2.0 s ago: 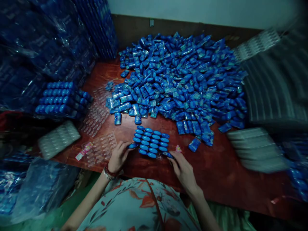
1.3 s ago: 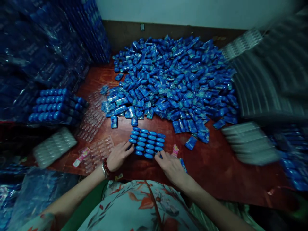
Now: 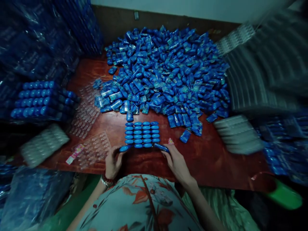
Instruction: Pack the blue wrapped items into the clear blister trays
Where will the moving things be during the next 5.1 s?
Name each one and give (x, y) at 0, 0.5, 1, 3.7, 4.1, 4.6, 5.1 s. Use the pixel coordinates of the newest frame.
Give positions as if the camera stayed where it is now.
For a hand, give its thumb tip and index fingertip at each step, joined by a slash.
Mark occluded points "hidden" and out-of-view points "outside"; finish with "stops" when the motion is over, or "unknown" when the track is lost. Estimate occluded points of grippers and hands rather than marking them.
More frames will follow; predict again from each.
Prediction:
clear blister tray filled with blue items: (142, 135) (142, 135) (141, 134) (7, 89) stops
clear blister tray: (94, 150) (94, 150) (94, 150) (84, 155) (119, 150) (137, 140) (135, 141)
blue wrapped item: (161, 148) (159, 148) (155, 144) hidden hidden hidden hidden
left hand: (122, 151)/(122, 147) (122, 151)/(130, 144) (125, 149)/(132, 144) (103, 148)/(99, 138) (131, 160)/(130, 146) (128, 129)/(129, 119) (104, 104)/(101, 97)
right hand: (165, 152)/(162, 146) (166, 151)/(159, 146) (157, 147)/(152, 147) unknown

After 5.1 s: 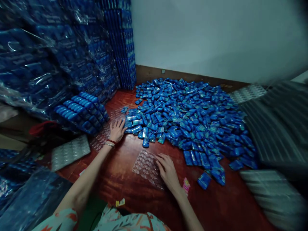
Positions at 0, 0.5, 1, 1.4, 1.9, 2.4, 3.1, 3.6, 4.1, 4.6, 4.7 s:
clear blister tray: (150, 169) (150, 170) (150, 170) (150, 170) (150, 170) (147, 185) (158, 181) stops
blue wrapped item: hidden hidden hidden hidden hidden hidden hidden (167, 154) (155, 161) stops
blue wrapped item: hidden hidden hidden hidden (165, 153) (165, 153) (170, 159) (173, 162) (176, 168) (166, 178) (167, 178)
left hand: (127, 126)/(126, 120) (119, 126)/(120, 120) (145, 138)/(148, 129) (160, 138)/(163, 132) (142, 147)/(148, 144) (133, 189)/(137, 170) (150, 158)/(154, 155) (161, 154)/(171, 151) (156, 161)/(156, 158) (152, 158)/(154, 154) (151, 159)/(154, 154)
right hand: (158, 162)/(153, 156) (128, 124)/(129, 118) (147, 133)/(145, 126) (167, 136)/(168, 129) (176, 158)/(175, 149) (157, 197)/(154, 180) (169, 175)/(163, 166) (174, 166)/(167, 158) (174, 172)/(175, 164) (167, 180)/(167, 174) (167, 182)/(167, 173)

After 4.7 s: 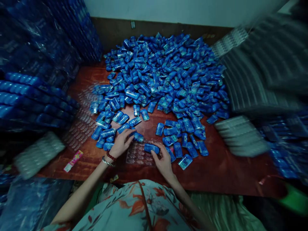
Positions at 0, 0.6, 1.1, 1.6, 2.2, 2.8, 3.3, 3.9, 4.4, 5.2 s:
clear blister tray: (143, 154) (143, 153) (144, 154) (147, 154) (147, 154) (135, 157) (135, 157) (142, 158) (143, 156) (142, 154)
blue wrapped item: (138, 137) (140, 140) hidden hidden hidden (134, 145) stops
blue wrapped item: (152, 148) (149, 149) (149, 150) (153, 141) (148, 142) (142, 143) stops
blue wrapped item: hidden hidden hidden hidden hidden hidden (120, 136) (130, 153) (134, 151) (139, 149)
blue wrapped item: (160, 129) (160, 129) (160, 129) (160, 129) (160, 129) (158, 130) (148, 161) (147, 152) (149, 150) (145, 149)
left hand: (134, 136)/(137, 131) (137, 142)/(139, 136) (140, 143)/(143, 142) (139, 141)/(144, 139) (141, 143)/(144, 142) (148, 122)/(147, 110) (125, 134)/(127, 130) (132, 155)/(138, 149) (142, 154)/(144, 151) (140, 153)/(143, 148)
right hand: (153, 151)/(152, 144) (150, 153)/(149, 145) (149, 154)/(147, 145) (158, 145)/(154, 136) (151, 143)/(145, 141) (154, 133)/(158, 125) (155, 161)/(154, 156) (149, 155)/(143, 152) (150, 152)/(143, 145) (150, 152)/(145, 146)

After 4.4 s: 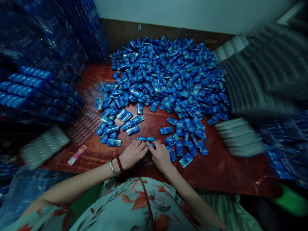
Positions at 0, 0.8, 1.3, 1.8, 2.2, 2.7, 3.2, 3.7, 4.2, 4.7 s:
clear blister tray: (145, 152) (145, 151) (143, 149) (143, 149) (144, 149) (144, 150) (144, 147) stops
blue wrapped item: (153, 145) (150, 142) (149, 139) stops
blue wrapped item: (133, 130) (133, 130) (134, 130) (121, 141) (138, 147) (140, 150) (140, 144) (141, 140) stops
blue wrapped item: (167, 130) (167, 130) (163, 131) (157, 147) (153, 147) (150, 148) (149, 145) (150, 141) stops
blue wrapped item: hidden hidden hidden (127, 126) (127, 126) (127, 126) (127, 126) (128, 125) (137, 148) (143, 148)
blue wrapped item: hidden hidden hidden (167, 130) (167, 130) (167, 130) (167, 130) (164, 130) (151, 147) (151, 148)
left hand: (145, 150)/(147, 148) (143, 148)/(146, 145) (134, 129)/(137, 124) (124, 142)/(121, 137) (134, 150)/(139, 145) (135, 155)/(141, 150) (136, 148)/(140, 141) (131, 126)/(131, 119) (133, 151)/(138, 145) (141, 154)/(146, 151)
right hand: (152, 148)/(146, 141) (152, 148)/(148, 142) (163, 131)/(159, 126) (165, 148)/(161, 144) (156, 152)/(148, 147) (153, 152)/(146, 149) (149, 150)/(145, 142) (165, 132)/(163, 127) (157, 155)/(152, 150) (151, 153)/(146, 149)

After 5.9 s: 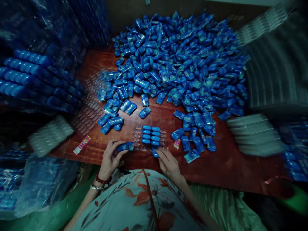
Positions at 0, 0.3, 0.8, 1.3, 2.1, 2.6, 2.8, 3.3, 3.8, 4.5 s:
blue wrapped item: (126, 147) (135, 149) (142, 149) (142, 146) (144, 140) stops
blue wrapped item: (156, 153) (165, 149) (155, 149) (154, 146) (153, 142) stops
blue wrapped item: hidden hidden hidden hidden hidden (185, 145) (187, 144) (187, 149) (129, 157) (134, 151)
blue wrapped item: hidden hidden hidden hidden hidden (203, 129) (215, 144) (203, 149) (159, 151) (151, 149)
left hand: (126, 149)/(125, 143) (133, 152)/(137, 143) (136, 152)/(143, 146) (141, 147)/(147, 144) (115, 131)/(115, 123) (151, 135)/(157, 130) (190, 151)/(188, 138) (183, 150)/(185, 146) (130, 162)/(132, 151) (127, 154)/(135, 146)
right hand: (161, 156)/(155, 150) (166, 152)/(166, 147) (162, 153)/(156, 146) (154, 147)/(149, 143) (180, 139)/(173, 131) (194, 130)/(201, 122) (212, 143)/(218, 138) (203, 146)/(210, 143) (165, 156)/(162, 150) (160, 154)/(150, 146)

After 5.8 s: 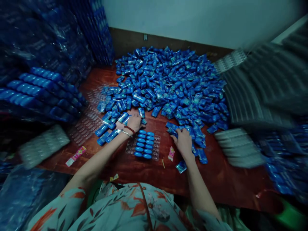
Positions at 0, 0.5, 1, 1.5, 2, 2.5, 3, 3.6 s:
blue wrapped item: (142, 122) (139, 124) (127, 130) (130, 132) (133, 133) hidden hidden (136, 125)
blue wrapped item: (172, 132) (170, 137) (163, 136) (158, 136) (157, 136) hidden hidden (159, 131)
left hand: (144, 123)/(141, 118) (137, 127)/(141, 121) (127, 132)/(128, 128) (129, 133)/(131, 131) (130, 135)/(134, 135) (134, 135)/(136, 137) (133, 134)/(137, 136) (133, 126)/(138, 127)
right hand: (174, 134)/(176, 132) (172, 143)/(170, 134) (165, 139)/(164, 135) (164, 138)/(158, 134) (165, 138)/(158, 136) (158, 135)/(156, 136) (160, 137)/(154, 132) (160, 133)/(156, 129)

